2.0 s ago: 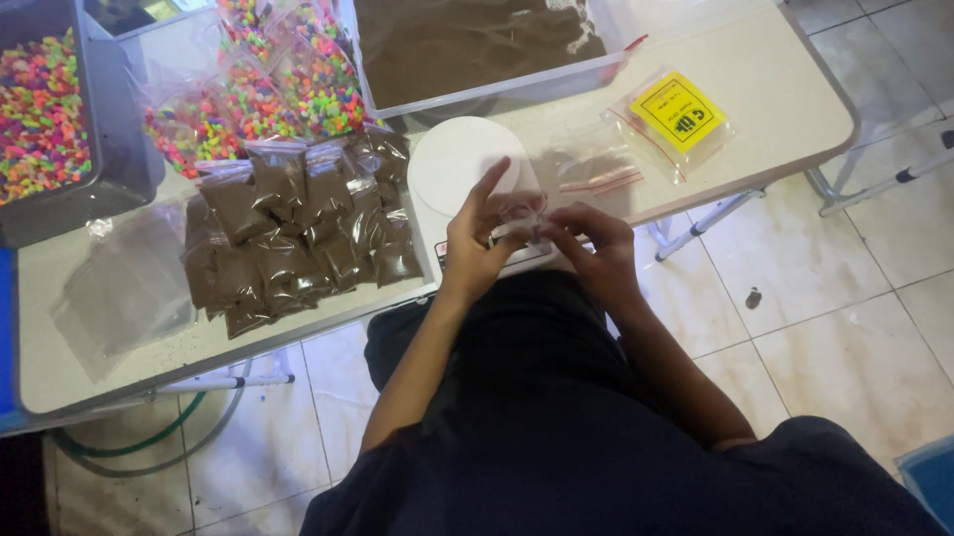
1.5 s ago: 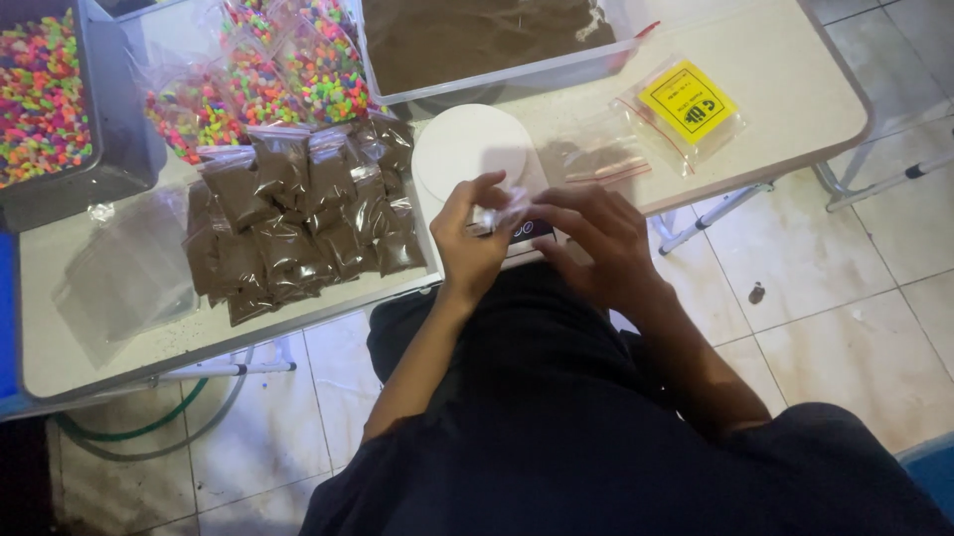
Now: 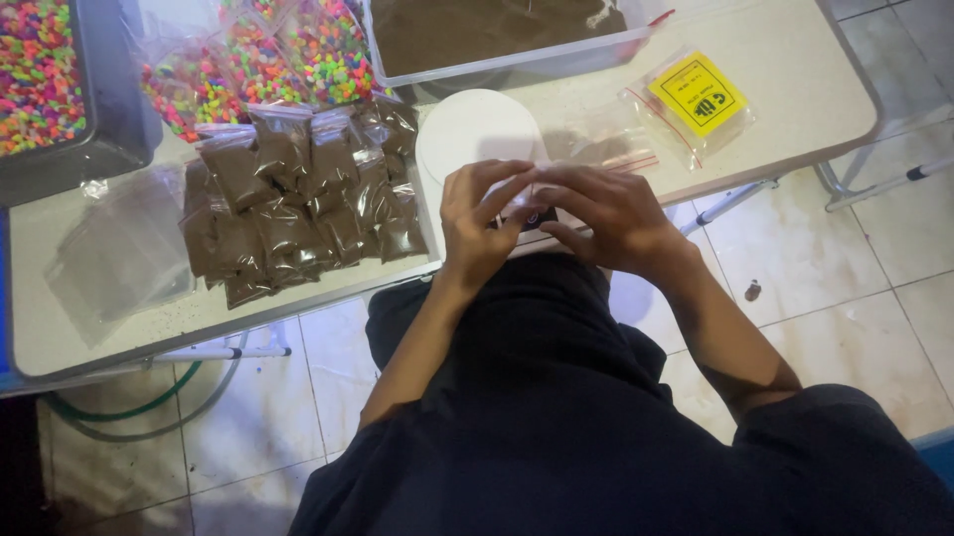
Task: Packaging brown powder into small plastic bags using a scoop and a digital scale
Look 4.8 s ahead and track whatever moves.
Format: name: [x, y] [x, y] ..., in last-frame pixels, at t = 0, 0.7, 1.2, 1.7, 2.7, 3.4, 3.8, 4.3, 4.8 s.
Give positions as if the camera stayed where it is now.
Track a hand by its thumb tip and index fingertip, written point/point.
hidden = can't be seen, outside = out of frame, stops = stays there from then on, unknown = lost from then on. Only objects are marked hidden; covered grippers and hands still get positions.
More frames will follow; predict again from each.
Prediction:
small clear zip bag: [514, 204] [500, 189] [494, 190] [434, 181] [412, 206] [418, 144] [407, 8] outside [374, 7]
red plastic scoop: [647, 31] [647, 31] [647, 31] [647, 31] hidden outside outside outside outside
left hand: [541, 195]/[537, 174] [539, 218]/[537, 156] [528, 214]/[513, 158] [468, 198]/[435, 144] [448, 210]/[398, 170] [452, 155]/[400, 104] [449, 20]/outside [460, 10]/outside [402, 7]/outside
right hand: [538, 222]/[533, 198] [533, 226]/[524, 202] [540, 214]/[536, 201] outside/[695, 30] unknown

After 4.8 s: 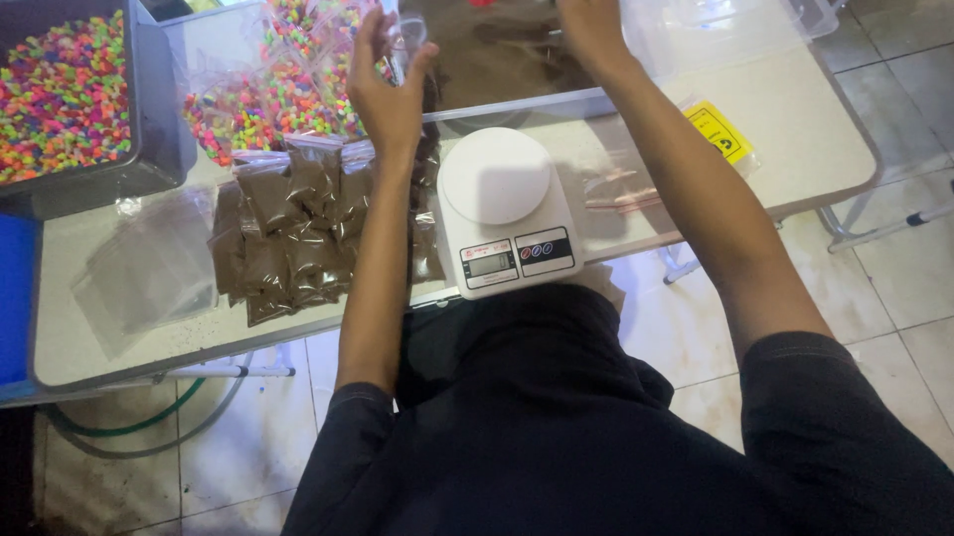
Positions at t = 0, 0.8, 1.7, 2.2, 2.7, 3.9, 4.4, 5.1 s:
small clear zip bag: [405, 45] [409, 22] [421, 41] [401, 44] [423, 51] [404, 51] [405, 28] [423, 31]
red plastic scoop: [484, 3] [512, 27] [476, 1] [485, 82] [526, 18] [509, 24] [515, 34] [495, 55]
left hand: [431, 45]/[377, 10] [435, 31]/outside [449, 47]/outside [425, 39]/outside [459, 61]/[417, 9] [357, 14]/outside [409, 14]/outside [444, 28]/outside
right hand: outside [527, 8]/[531, 34] outside/[526, 4] [487, 59]/[495, 88] outside/[551, 25] outside/[536, 31] outside/[546, 30] [516, 37]/[500, 40]

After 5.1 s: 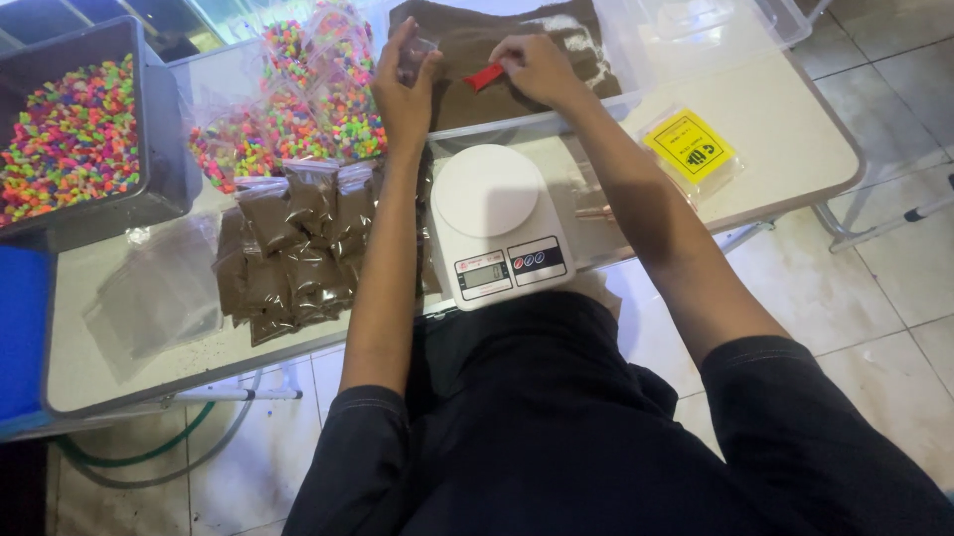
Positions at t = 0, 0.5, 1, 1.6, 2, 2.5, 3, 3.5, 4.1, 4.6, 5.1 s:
small clear zip bag: [416, 57] [412, 56] [407, 51] [408, 52] [412, 51] [420, 51] [419, 51] [432, 57] [443, 61] [423, 51] [423, 53]
red plastic scoop: [486, 76] [485, 78] [469, 71] [474, 55] [484, 54] [477, 82] [482, 38] [479, 35] [465, 52] [491, 48] [484, 79]
left hand: [436, 53]/[410, 20] [434, 49]/[407, 20] [429, 44]/[402, 23] [430, 42]/[404, 21] [438, 49]/[400, 15] [444, 51]/[415, 19] [444, 51]/[410, 20] [461, 67]/[424, 23] [471, 77]/[440, 29] [445, 51]/[408, 16] [449, 53]/[411, 20]
right hand: [505, 58]/[491, 61] [503, 65]/[493, 75] [484, 59]/[494, 62] [493, 42]/[501, 47] [500, 51]/[501, 44] [479, 76]/[479, 79] [498, 38]/[498, 39] [491, 37]/[488, 31] [484, 45]/[484, 35] [510, 41]/[511, 38] [491, 76]/[489, 78]

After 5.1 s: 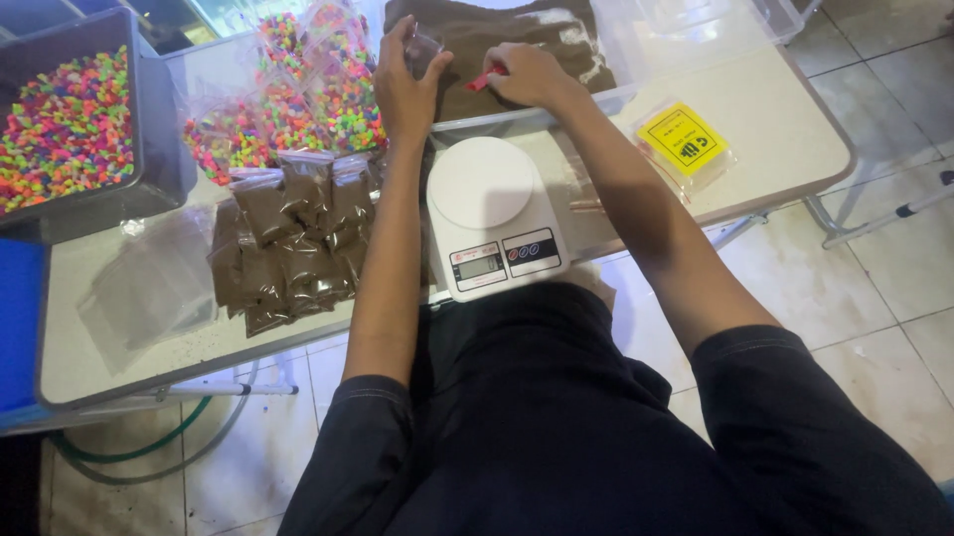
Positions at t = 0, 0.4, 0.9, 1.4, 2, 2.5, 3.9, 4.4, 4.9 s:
red plastic scoop: [484, 77] [480, 53] [480, 31] [474, 48] [473, 52] [468, 50] [492, 53] [488, 65] [488, 73]
left hand: [449, 51]/[411, 18] [452, 55]/[413, 20] [463, 66]/[424, 24] [468, 68]/[427, 23] [471, 70]/[432, 26] [469, 72]/[432, 28] [445, 49]/[407, 11] [453, 56]/[419, 17] [454, 56]/[421, 20]
right hand: [491, 74]/[489, 76] [495, 45]/[493, 54] [489, 32]/[491, 33] [478, 47]/[482, 45] [479, 51]/[480, 46] [487, 48]/[479, 43] [525, 49]/[515, 44] [512, 54]/[507, 56] [505, 57]/[503, 68]

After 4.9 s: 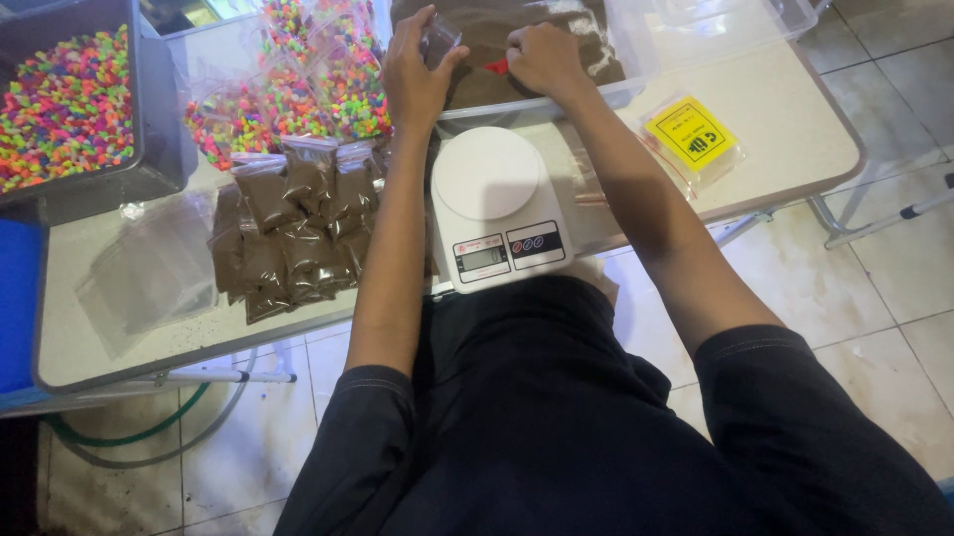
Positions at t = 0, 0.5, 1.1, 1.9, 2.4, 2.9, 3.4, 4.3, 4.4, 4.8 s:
red plastic scoop: [498, 65] [497, 62] [492, 53] [491, 29] [479, 43] [481, 24] [511, 25] [492, 63] [490, 61] [495, 41]
left hand: [466, 47]/[433, 9] [466, 48]/[433, 9] [466, 49]/[432, 10] [472, 59]/[437, 12] [480, 63]/[442, 10] [474, 59]/[434, 7] [466, 48]/[421, 7] stops
right hand: [517, 50]/[513, 60] [517, 45]/[512, 60] [523, 32]/[523, 53] [508, 17]/[511, 31] [499, 42]/[483, 34] [515, 21]/[504, 18] [542, 34]/[533, 22] [509, 55]/[501, 60] [509, 52]/[501, 58] [512, 30]/[516, 43]

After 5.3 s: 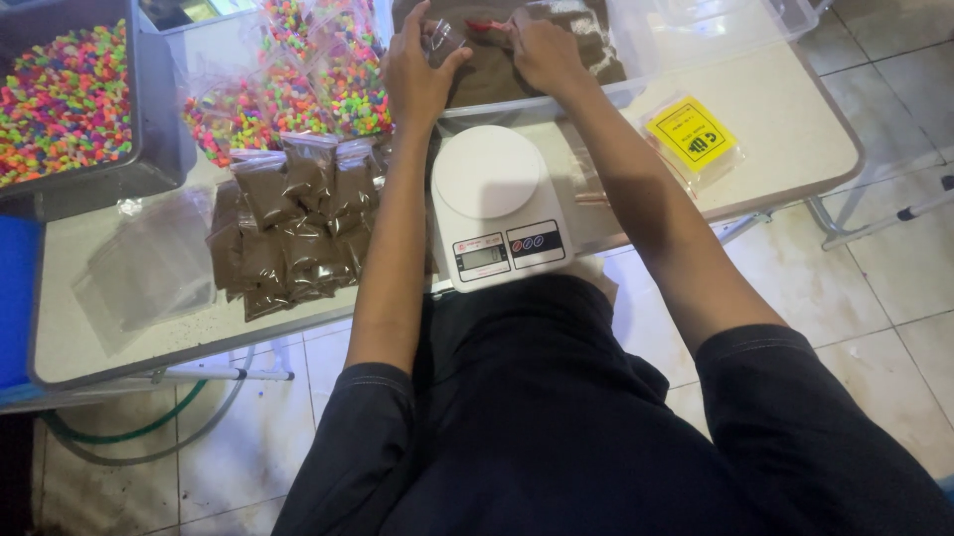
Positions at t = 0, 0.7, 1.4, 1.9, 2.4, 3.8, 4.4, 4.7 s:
small clear zip bag: [443, 42] [443, 42] [443, 44] [446, 44] [445, 46] [416, 30] stops
red plastic scoop: [489, 25] [498, 17] [485, 28] [479, 36] [472, 23] [505, 30] [489, 48] [482, 55]
left hand: [468, 48]/[426, 3] [468, 49]/[426, 4] [470, 50]/[426, 5] [474, 55]/[433, 5] [473, 55]/[432, 5] [436, 32]/outside [440, 34]/outside [440, 34]/outside
right hand: [505, 23]/[516, 33] [511, 29]/[517, 27] [496, 31]/[501, 33] [488, 40]/[491, 35] [515, 36]/[494, 17] [534, 40]/[525, 37] [508, 46]/[506, 48] [501, 51]/[497, 51]

